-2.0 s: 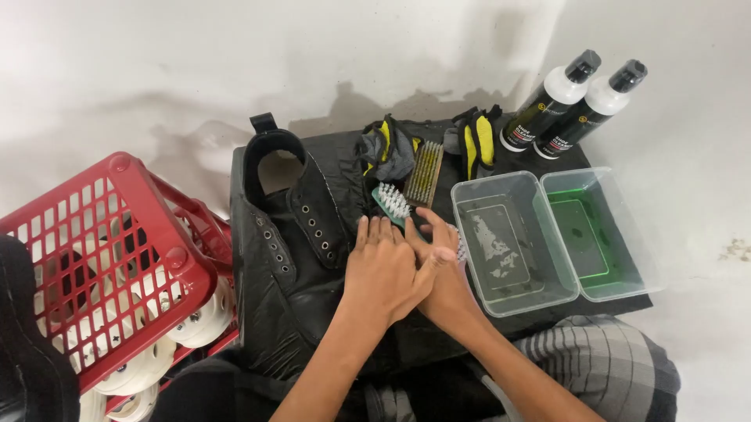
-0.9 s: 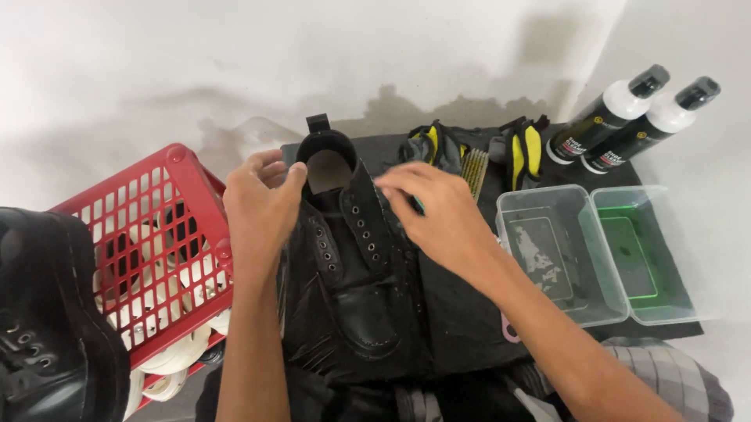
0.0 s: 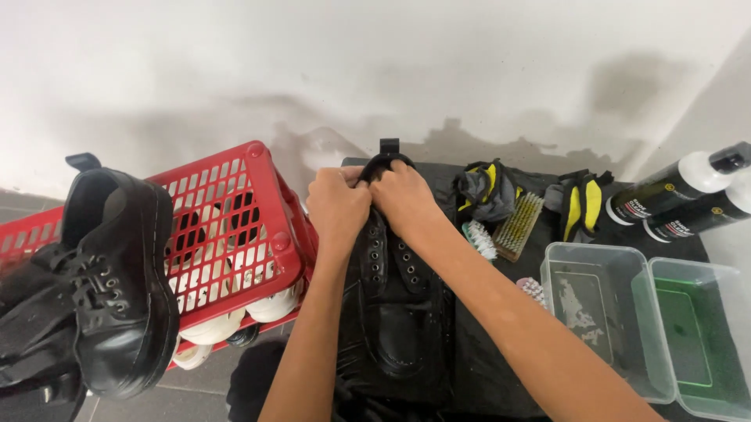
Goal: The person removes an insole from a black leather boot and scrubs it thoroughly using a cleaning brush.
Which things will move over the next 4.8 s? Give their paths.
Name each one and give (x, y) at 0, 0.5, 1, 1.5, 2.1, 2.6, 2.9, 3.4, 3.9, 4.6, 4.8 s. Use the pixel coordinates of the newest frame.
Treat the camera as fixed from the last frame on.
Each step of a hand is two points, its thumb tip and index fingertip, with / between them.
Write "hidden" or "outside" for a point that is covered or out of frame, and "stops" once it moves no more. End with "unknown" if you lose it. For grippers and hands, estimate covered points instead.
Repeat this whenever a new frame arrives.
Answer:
beige insole: hidden hidden hidden hidden hidden hidden hidden (381, 182) (408, 171) (461, 147) (497, 165)
right hand: (393, 203)/(387, 199) (397, 206)/(384, 179) (393, 206)/(378, 177) (389, 200)/(378, 178) (400, 207)/(383, 184) (392, 189)/(387, 190) (392, 186)/(387, 189) (396, 177)/(397, 175) (400, 147)/(427, 133) (503, 121)/(524, 137) (557, 170)/(580, 203)

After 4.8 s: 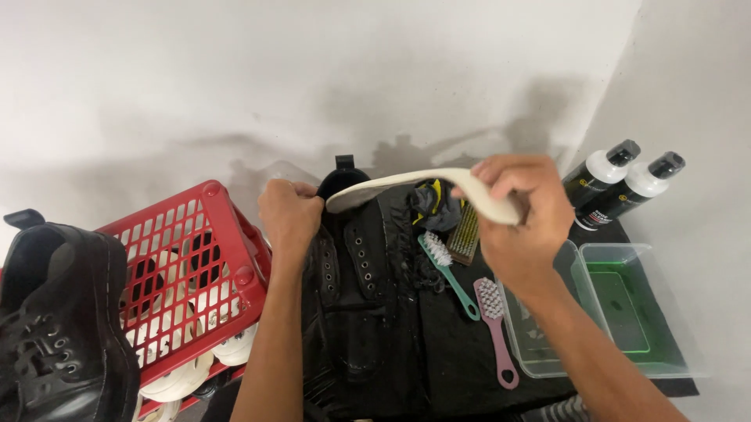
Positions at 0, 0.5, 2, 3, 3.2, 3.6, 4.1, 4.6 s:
beige insole: (420, 177) (381, 274) (423, 257) (398, 266) (399, 268) (412, 259) (426, 267) (413, 262)
wooden block scrub brush: (465, 234) (465, 234) (465, 234) (464, 233) (472, 228) (507, 227) (453, 263) (452, 262)
left hand: (311, 203)/(317, 194) (312, 190)/(316, 214) (430, 241)/(427, 236) (371, 210)/(419, 227) (368, 216)/(413, 229) (379, 211)/(434, 225) (400, 223)/(453, 231) (375, 215)/(430, 219)
right hand: (472, 176)/(492, 201) (393, 335)/(397, 347) (410, 294)/(411, 266) (458, 270)/(459, 187) (470, 272)/(474, 192) (495, 276)/(531, 189) (420, 315)/(462, 239) (424, 309)/(459, 215)

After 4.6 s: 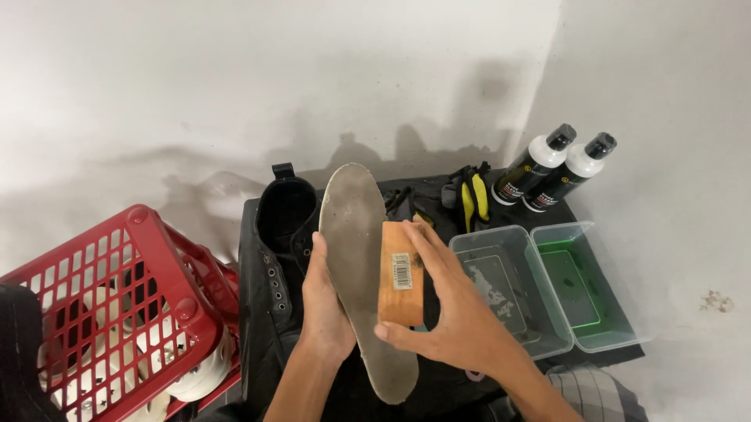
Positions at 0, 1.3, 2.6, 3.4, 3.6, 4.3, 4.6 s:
beige insole: (363, 277) (390, 290) (384, 284) (392, 304) (388, 307) (382, 289) (373, 289)
wooden block scrub brush: (401, 273) (570, 270) (580, 270) (444, 242) (426, 249) (417, 223) (397, 251)
left hand: (316, 232)/(378, 228) (337, 242)/(419, 248) (351, 236)/(416, 246) (364, 238)/(427, 270) (363, 239)/(425, 273) (350, 225)/(411, 252) (343, 228)/(399, 253)
right hand: (377, 327)/(406, 222) (558, 289)/(579, 286) (570, 288)/(596, 263) (445, 279)/(451, 229) (423, 273)/(422, 238) (406, 237)/(411, 214) (385, 264)/(384, 239)

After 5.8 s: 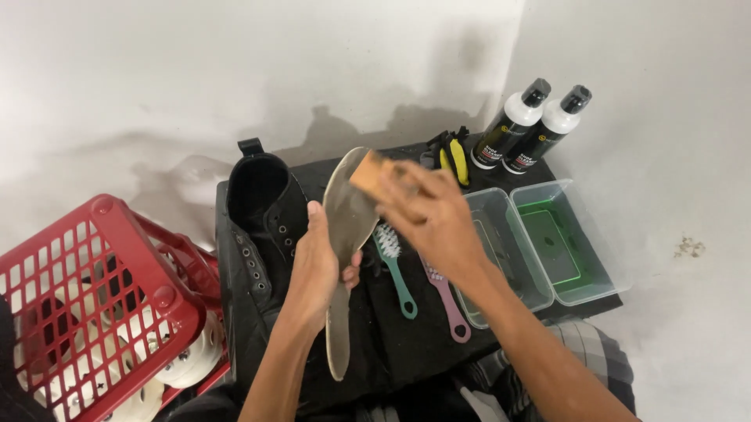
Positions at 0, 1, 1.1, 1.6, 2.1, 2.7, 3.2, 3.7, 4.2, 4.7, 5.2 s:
beige insole: (344, 252) (338, 257) (351, 252) (349, 265) (357, 255) (363, 264) (354, 247) (353, 248) (330, 225) (330, 210) (321, 212)
wooden block scrub brush: (387, 186) (373, 230) (388, 184) (369, 217) (381, 196) (386, 183) (384, 188) (368, 221) (357, 256) (369, 234) (361, 268)
left hand: (308, 201)/(366, 234) (300, 208)/(361, 250) (314, 197)/(378, 259) (313, 213)/(371, 228) (317, 206)/(383, 223) (320, 210)/(397, 257) (301, 209)/(368, 211) (298, 210)/(371, 205) (270, 199)/(353, 198) (279, 197)/(353, 181) (267, 193)/(345, 190)
right hand: (378, 207)/(377, 187) (367, 256)/(364, 230) (380, 196)/(384, 168) (359, 241)/(359, 211) (375, 212)/(369, 188) (376, 201)/(379, 169) (376, 212)/(384, 167) (361, 245)/(373, 188) (354, 289)/(344, 224) (362, 262)/(362, 206) (363, 293)/(351, 235)

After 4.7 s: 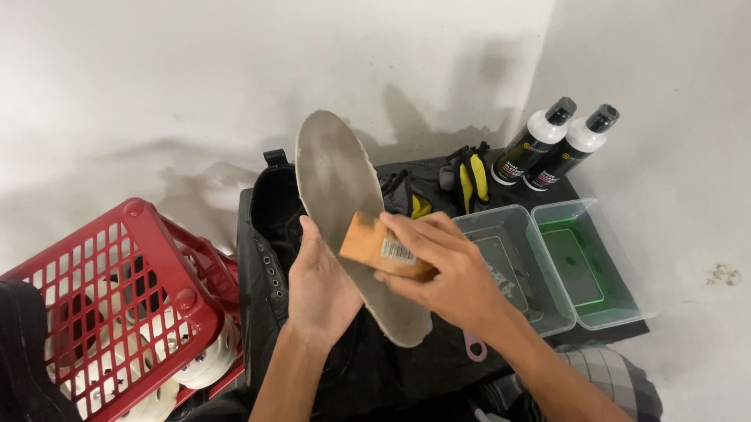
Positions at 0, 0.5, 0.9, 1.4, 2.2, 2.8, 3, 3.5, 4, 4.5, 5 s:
beige insole: (349, 223) (340, 225) (356, 249) (346, 264) (346, 266) (346, 255) (339, 256) (341, 220) (352, 246) (354, 250) (374, 266)
wooden block scrub brush: (387, 247) (378, 282) (416, 222) (407, 215) (389, 248) (397, 227) (389, 257) (365, 268) (376, 270) (386, 261) (413, 193)
left hand: (300, 208)/(373, 194) (289, 204)/(365, 203) (326, 214)/(389, 236) (319, 203)/(384, 235) (315, 205)/(379, 263) (307, 211)/(375, 260) (310, 211)/(377, 262) (290, 206)/(359, 186) (302, 211)/(361, 211) (310, 217)/(373, 212) (344, 223)/(411, 249)
right hand: (380, 276)/(382, 220) (380, 307)/(370, 249) (405, 250)/(419, 184) (406, 232)/(409, 188) (385, 278)/(377, 225) (393, 252)/(387, 207) (388, 282)/(373, 233) (359, 299)/(352, 236) (374, 302)/(358, 239) (389, 293)/(371, 234) (399, 220)/(420, 161)

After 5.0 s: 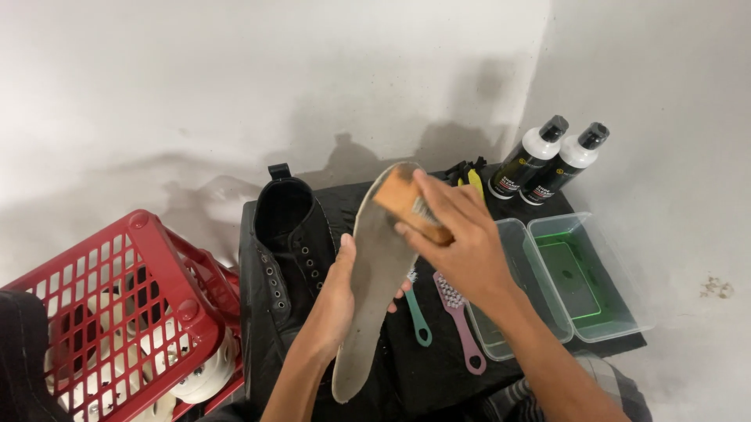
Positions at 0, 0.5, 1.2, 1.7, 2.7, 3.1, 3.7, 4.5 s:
beige insole: (375, 277) (367, 275) (358, 268) stops
wooden block scrub brush: (413, 206) (432, 191) (414, 211) (419, 204) (411, 214) stops
left hand: (346, 235)/(411, 260) (342, 233)/(394, 275) (333, 227)/(388, 261) (335, 227)/(390, 265) (333, 226)/(389, 279) stops
right hand: (399, 232)/(419, 176) (416, 207)/(443, 161) (402, 228)/(409, 182) (403, 222)/(418, 174) (398, 235)/(409, 185) stops

